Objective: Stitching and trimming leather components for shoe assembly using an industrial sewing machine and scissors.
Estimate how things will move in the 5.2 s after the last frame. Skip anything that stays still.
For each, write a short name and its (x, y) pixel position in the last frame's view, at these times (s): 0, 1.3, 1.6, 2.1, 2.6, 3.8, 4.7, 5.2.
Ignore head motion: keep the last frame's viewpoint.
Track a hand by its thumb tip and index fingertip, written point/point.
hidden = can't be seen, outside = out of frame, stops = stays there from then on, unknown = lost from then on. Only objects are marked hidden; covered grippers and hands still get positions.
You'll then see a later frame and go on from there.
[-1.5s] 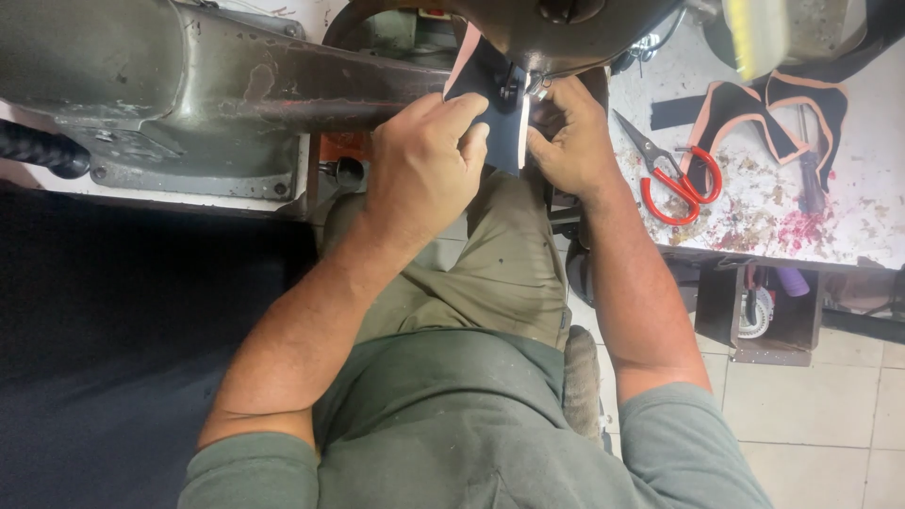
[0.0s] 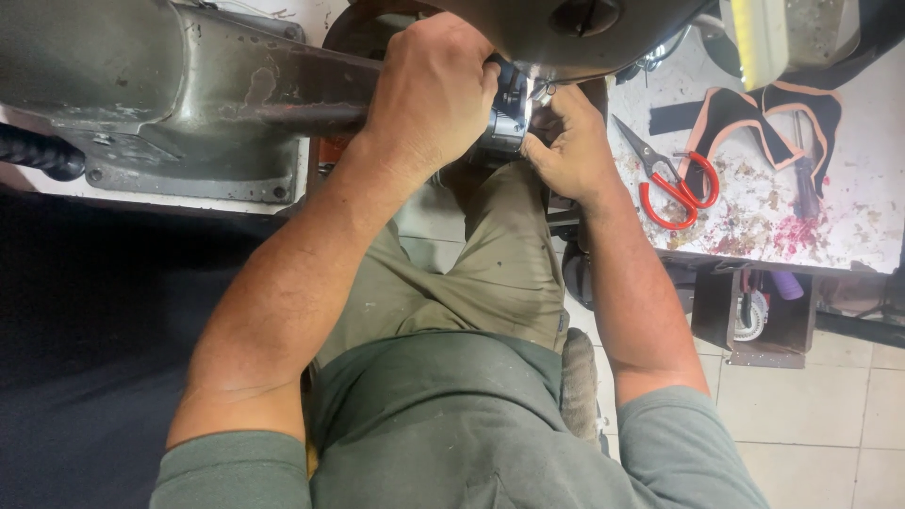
red-handled scissors: (665, 178) (665, 178) (665, 178) (659, 174) (671, 190) (671, 190) (622, 226) (613, 202)
wide black leather panel with peach edges: (506, 82) hidden hidden (546, 116) (546, 141) (507, 233) (479, 191) (493, 194)
left hand: (486, 64)/(470, 83) (409, 291)/(415, 272) (439, 222)/(429, 188) (513, 151)/(510, 137) (533, 206)/(526, 206) (498, 219)/(475, 175) (456, 211)/(486, 214) (504, 215)/(506, 223)
right hand: (530, 140)/(527, 113) (769, 160)/(788, 137) (683, 146)/(699, 132) (643, 195)/(657, 185) (561, 214)/(605, 174) (558, 297)/(556, 288) (609, 263)/(640, 209) (609, 217)/(630, 181)

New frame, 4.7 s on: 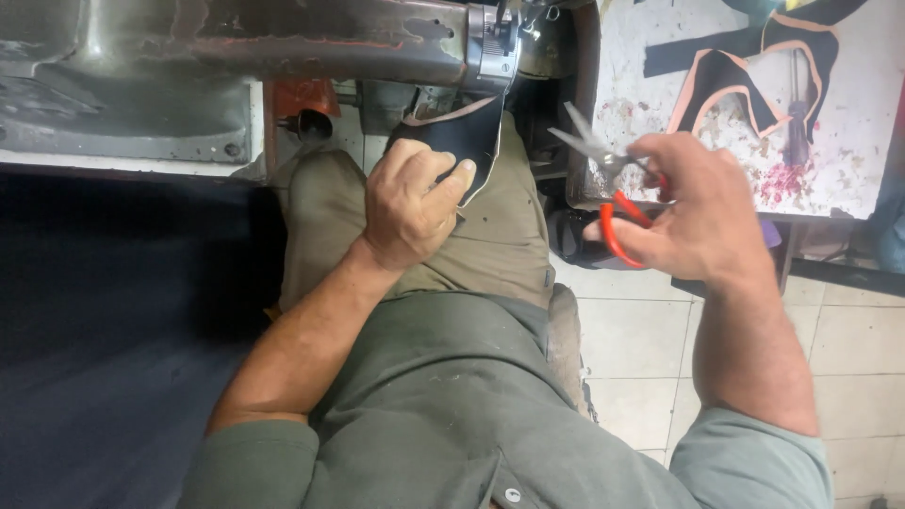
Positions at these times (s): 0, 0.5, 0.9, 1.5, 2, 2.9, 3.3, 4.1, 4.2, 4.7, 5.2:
red-handled scissors: (617, 177) (605, 151) (679, 119) (679, 119) (679, 119) (679, 119) (657, 119) (524, 243) (528, 242) (612, 220) (811, 209)
wide black leather panel with peach edges: (464, 141) (479, 145) (481, 131) (491, 141) (482, 150) (488, 239) (468, 236) (474, 231) (473, 231) (521, 225) (680, 215)
wide black leather panel with peach edges: hidden hidden hidden hidden hidden hidden hidden hidden hidden (398, 232) (520, 306)
left hand: (439, 166)/(471, 168) (491, 168)/(493, 177) (504, 188)/(515, 189) outside (299, 47)/outside (486, 205)/(473, 147) (468, 206)/(469, 185) (474, 205)/(476, 187) (471, 205)/(477, 187) (519, 238)/(510, 191) (547, 276)/(594, 263)
right hand: (603, 217)/(634, 158) (600, 167)/(623, 127) (508, 132)/(513, 93) (512, 112)/(514, 93) (506, 116)/(508, 100) (495, 222)/(492, 210) (658, 140)/(659, 126) (503, 262)/(513, 223) (500, 264)/(510, 225) (554, 224)/(595, 191) (754, 166)/(804, 144)

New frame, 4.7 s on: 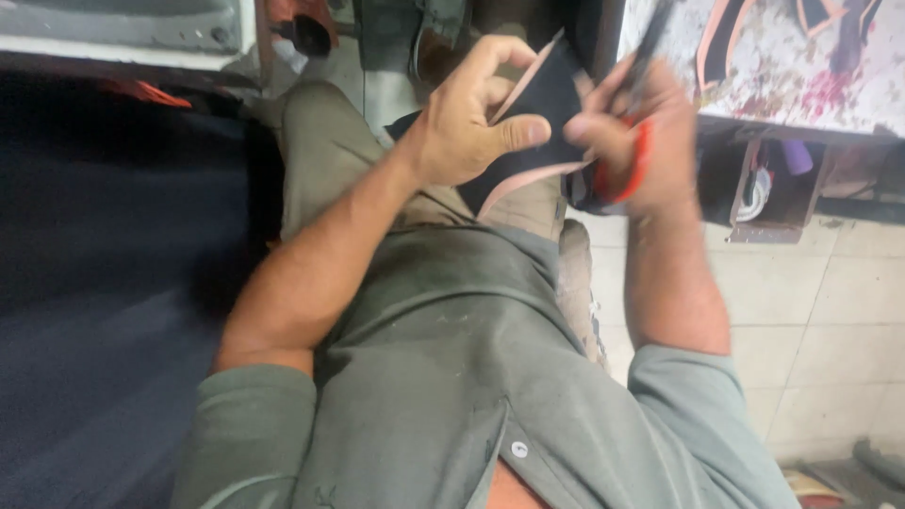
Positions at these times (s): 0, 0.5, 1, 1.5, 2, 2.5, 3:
red-handled scissors: (639, 106) (857, 94) (885, 68) (897, 38) (882, 71) stops
wide black leather panel with peach edges: (537, 127) (710, 116) outside outside outside outside outside
wide black leather panel with peach edges: (407, 130) (533, 216) (837, 74) hidden hidden hidden hidden
narrow curved black leather piece with peach edges: (854, 25) (854, 25) (854, 25) (854, 25) outside outside (556, 167)
left hand: (537, 132)/(528, 83) (562, 184)/(613, 168) (820, 23)/outside unknown
right hand: (573, 126)/(619, 85) (793, 59)/(853, 27) (861, 79)/(884, 56) (856, 68)/(863, 63) outside outside (581, 137)/(602, 118)

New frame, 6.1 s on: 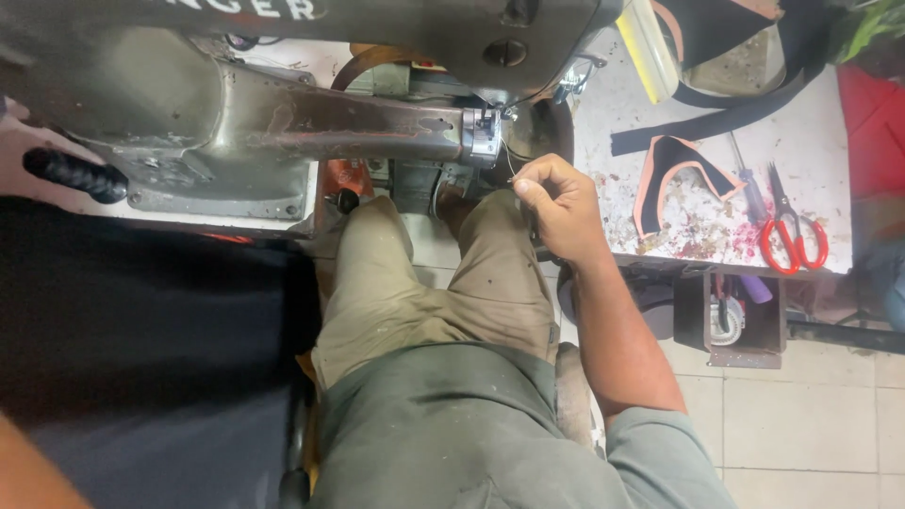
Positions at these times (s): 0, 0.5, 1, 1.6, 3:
narrow curved black leather piece with peach edges: hidden hidden (175, 312) (412, 263) (506, 185)
right hand: (518, 181)/(518, 189) (532, 184)/(533, 194) (580, 150)/(579, 163) (529, 163)/(526, 171) (532, 162)/(531, 168)

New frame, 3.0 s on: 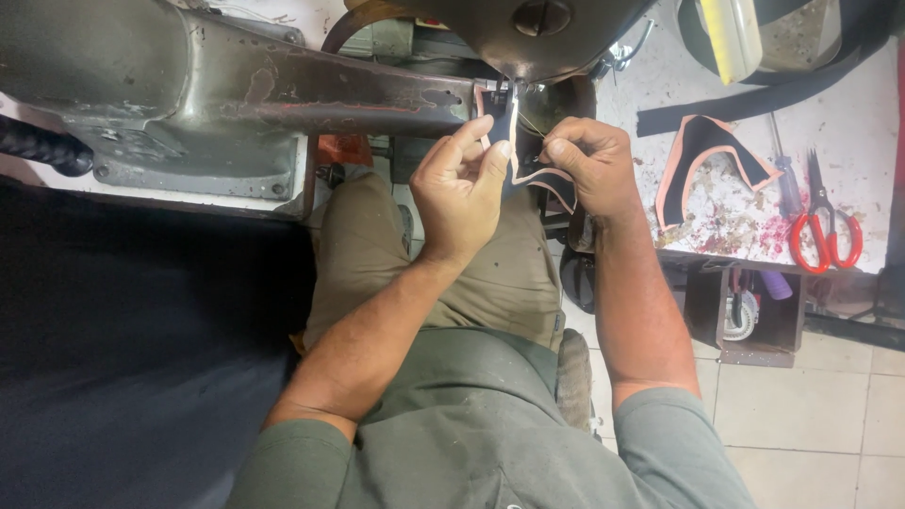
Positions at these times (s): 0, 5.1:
narrow curved black leather piece with peach edges: (518, 167) (497, 131)
right hand: (548, 140)/(546, 146) (505, 112)/(517, 128)

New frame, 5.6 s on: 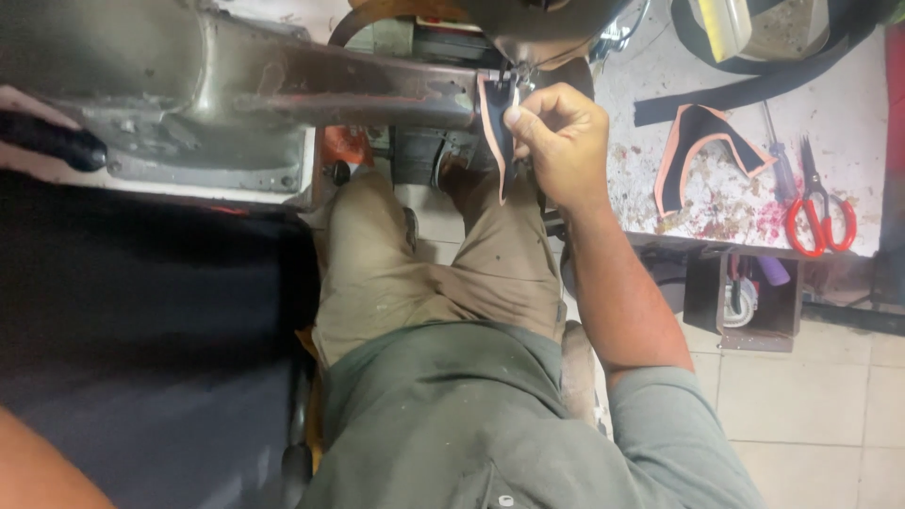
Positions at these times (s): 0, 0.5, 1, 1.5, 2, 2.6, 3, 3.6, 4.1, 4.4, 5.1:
narrow curved black leather piece with peach edges: (498, 130) (492, 136) (518, 174) (527, 176) (525, 180) (522, 181) (524, 184) (527, 181) stops
right hand: (507, 116)/(521, 128) (525, 120)/(531, 134) (584, 78)/(575, 108) (522, 120)/(524, 125) (522, 100)/(527, 123) (513, 115)/(520, 126) (510, 107)/(518, 116) (511, 99)/(516, 106) (510, 98)/(514, 107) (514, 92)/(518, 103) (518, 92)/(535, 67)

